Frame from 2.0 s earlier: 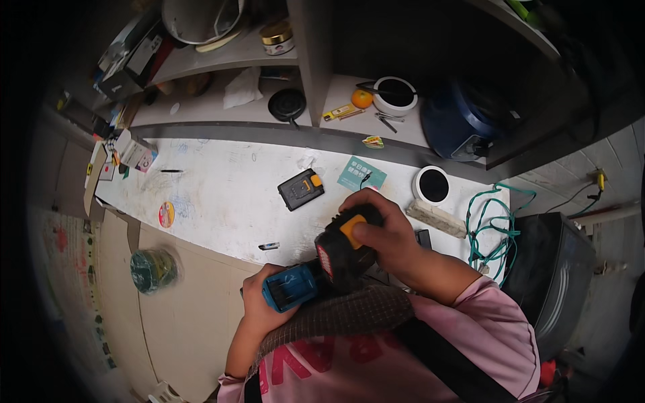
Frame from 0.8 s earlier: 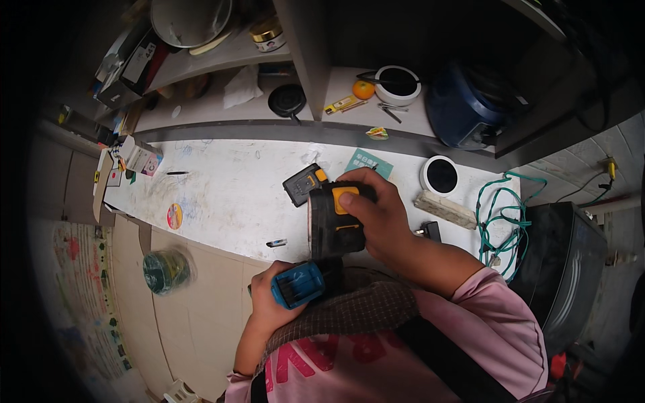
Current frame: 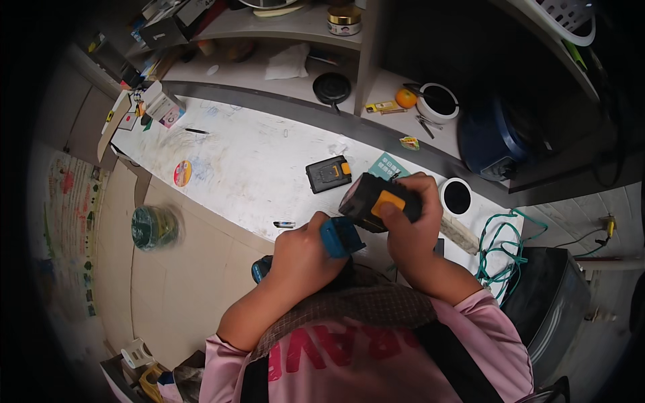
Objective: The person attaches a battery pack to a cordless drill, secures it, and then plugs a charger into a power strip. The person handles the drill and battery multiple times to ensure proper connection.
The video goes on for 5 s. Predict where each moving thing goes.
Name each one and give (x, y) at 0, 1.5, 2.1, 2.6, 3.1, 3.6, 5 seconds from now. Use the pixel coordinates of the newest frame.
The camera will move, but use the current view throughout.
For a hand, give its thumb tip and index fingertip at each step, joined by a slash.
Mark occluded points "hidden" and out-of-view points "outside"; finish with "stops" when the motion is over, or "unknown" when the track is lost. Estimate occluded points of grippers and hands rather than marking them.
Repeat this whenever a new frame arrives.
blue cordless drill: (328, 242) (310, 252) (307, 255) (297, 262) (297, 260) (300, 265) (292, 247)
black and yellow battery pack with red label: (379, 203) (379, 243) (386, 250) (409, 251) (398, 248) (396, 263) (397, 270)
left hand: (342, 249)/(327, 232) (347, 255)/(342, 228) (346, 262)/(341, 236) (342, 275)/(341, 241) (350, 269)/(343, 240) (354, 276)/(345, 248) (354, 282)/(351, 249)
right hand: (378, 205)/(396, 186) (373, 273)/(362, 232) (377, 282)/(373, 251) (415, 287)/(427, 224) (384, 279)/(395, 243) (381, 285)/(382, 263) (406, 278)/(413, 268)

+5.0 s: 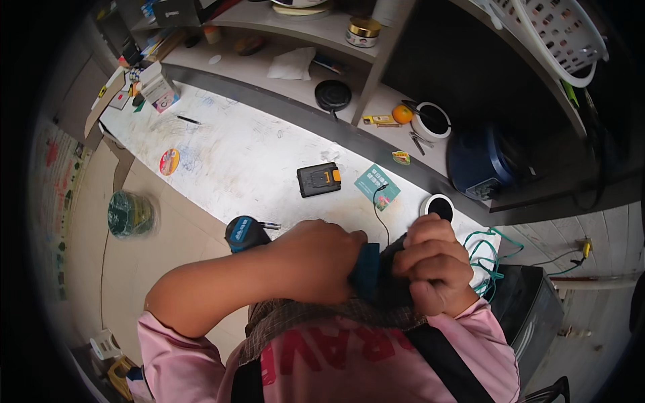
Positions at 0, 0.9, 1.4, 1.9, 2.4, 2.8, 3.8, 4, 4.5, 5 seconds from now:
blue cordless drill: (287, 248) (295, 253) (292, 247) (281, 240) (270, 254) (253, 261) (266, 245) (271, 267) (275, 269) (276, 274)
black and yellow battery pack with red label: (396, 274) (402, 276) (406, 268) (407, 256) (402, 251) (387, 251) (387, 270) (369, 260) (378, 268) (381, 282)
left hand: (348, 286)/(345, 254) (350, 290)/(345, 262) (354, 286)/(347, 252) (333, 273)/(332, 240) (314, 286)/(320, 241) (288, 288)/(283, 244) (313, 271)/(315, 255) (310, 271)/(320, 249) (322, 274)/(325, 253) (326, 278)/(329, 258)
right hand: (405, 282)/(411, 273) (422, 263)/(419, 266) (446, 250)/(432, 252) (453, 219)/(432, 230) (444, 179)/(426, 199) (430, 168)/(403, 190) (407, 240)/(362, 231) (394, 230)/(362, 214) (404, 247)/(379, 227) (394, 257)/(378, 237)

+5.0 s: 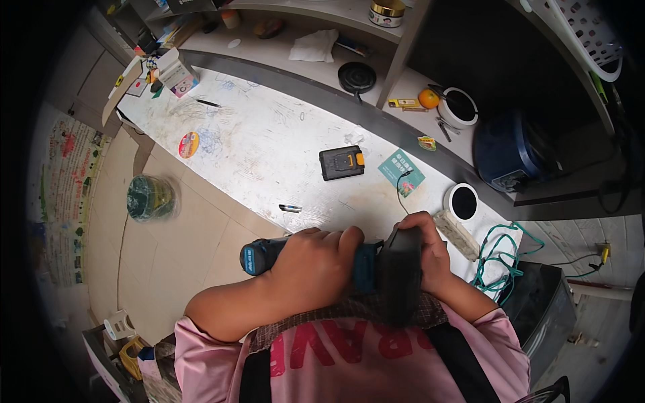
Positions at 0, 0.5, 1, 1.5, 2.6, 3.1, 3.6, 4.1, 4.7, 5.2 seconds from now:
blue cordless drill: (292, 259) (293, 261) (290, 253) (294, 252) (305, 247) (301, 261) (304, 253) (313, 255) (293, 221) (317, 204)
black and yellow battery pack with red label: (400, 272) (400, 272) (406, 254) (413, 265) (344, 167) (340, 187) (350, 170) (343, 169) (297, 136) (258, 157)
left hand: (344, 264)/(348, 244) (344, 266)/(346, 247) (344, 260)/(347, 232) (352, 261)/(355, 236) (329, 197)/(329, 206) (323, 213)/(326, 219) (320, 198)/(312, 194) (330, 200)/(324, 194) (300, 161)/(295, 163) (274, 169)/(283, 177)
right hand: (416, 247)/(400, 225) (424, 243)/(397, 225) (432, 222)/(399, 214) (433, 266)/(428, 222) (359, 193)/(346, 166) (352, 201)/(349, 175) (375, 196)/(373, 157) (370, 201)/(364, 152) (365, 187)/(387, 124) (329, 244)/(327, 185)

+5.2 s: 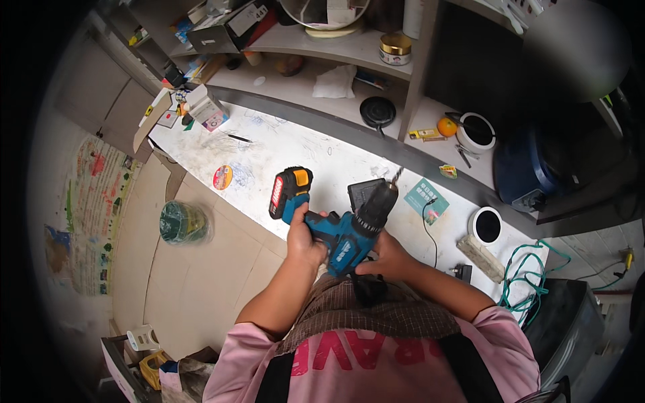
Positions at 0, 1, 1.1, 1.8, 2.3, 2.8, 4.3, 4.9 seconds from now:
blue cordless drill: (346, 235) (424, 227) (430, 224) (394, 221) (401, 213) (408, 218) (397, 225) (387, 232)
black and yellow battery pack with red label: (289, 192) (359, 210) (364, 213) (368, 260) (379, 255) (375, 284) (369, 280) (410, 221)
left hand: (305, 202)/(314, 209) (366, 223)/(392, 239) (379, 241)/(401, 249) (376, 245)/(359, 200) (383, 242)/(375, 198) (401, 238)/(393, 199) (370, 234)/(387, 204) (382, 251)/(389, 197)
right hand: (355, 272)/(354, 217) (387, 245)/(397, 203) (392, 246)/(401, 202) (381, 256)/(374, 223) (385, 251)/(380, 216) (392, 258)/(381, 212) (379, 254)/(386, 223) (387, 239)/(406, 209)

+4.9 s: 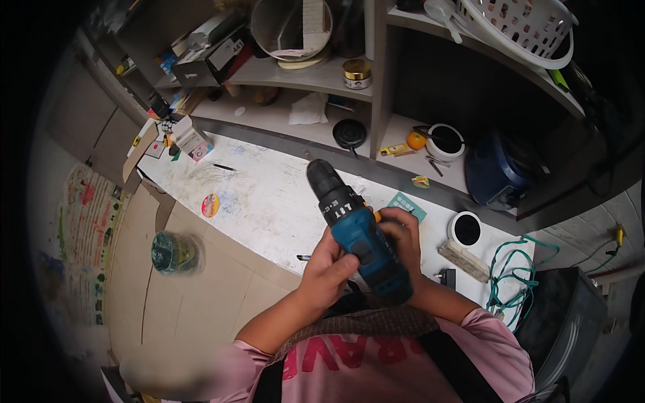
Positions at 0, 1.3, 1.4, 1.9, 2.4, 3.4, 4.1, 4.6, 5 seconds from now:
blue cordless drill: (361, 242) (368, 247) (367, 249) (357, 249) (415, 198) (450, 194) (474, 214) (491, 233) (494, 199)
black and yellow battery pack with red label: (381, 230) hidden hidden (386, 212) (346, 261) (375, 235) (363, 257) (350, 264) (386, 274)
left hand: (354, 257)/(361, 211) (369, 271)/(353, 214) (370, 273)/(356, 217) (360, 268)/(357, 215) (314, 251)/(312, 186) (380, 292)/(328, 202) (342, 296)/(334, 211) (363, 296)/(330, 232) (383, 325)/(365, 257)
right hand: (364, 249)/(377, 219) (361, 261)/(365, 230) (365, 256)/(366, 231) (363, 250)/(364, 216) (398, 233)/(386, 190) (454, 201)/(435, 177) (458, 250)/(447, 206) (454, 286)/(451, 218) (488, 245)/(474, 201)

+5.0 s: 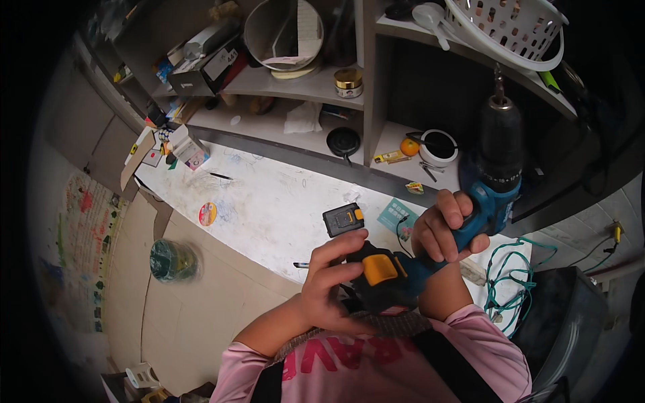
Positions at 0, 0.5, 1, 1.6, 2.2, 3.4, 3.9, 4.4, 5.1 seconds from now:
blue cordless drill: (486, 204) (422, 174) (404, 188) (419, 192) (392, 219) (354, 247) (360, 252) (426, 211) (452, 216)
black and yellow battery pack with red label: (379, 279) (392, 256) (379, 262) (371, 289) (355, 280) (336, 302) (339, 302) (347, 261) (285, 235)
left hand: (378, 330)/(358, 264) (383, 271)/(377, 219) (368, 277)/(353, 239) (355, 282)/(350, 253) (325, 277)/(336, 241) (345, 267)/(352, 238) (353, 270)/(359, 242) (336, 260)/(348, 237) (265, 227)/(281, 220)
right hand: (481, 249)/(466, 206) (442, 204)/(415, 177) (420, 202)/(390, 188) (438, 224)/(392, 200) (380, 263)/(358, 217) (356, 285)/(340, 262) (362, 291)/(344, 254) (413, 240)/(392, 199) (450, 240)/(428, 201)

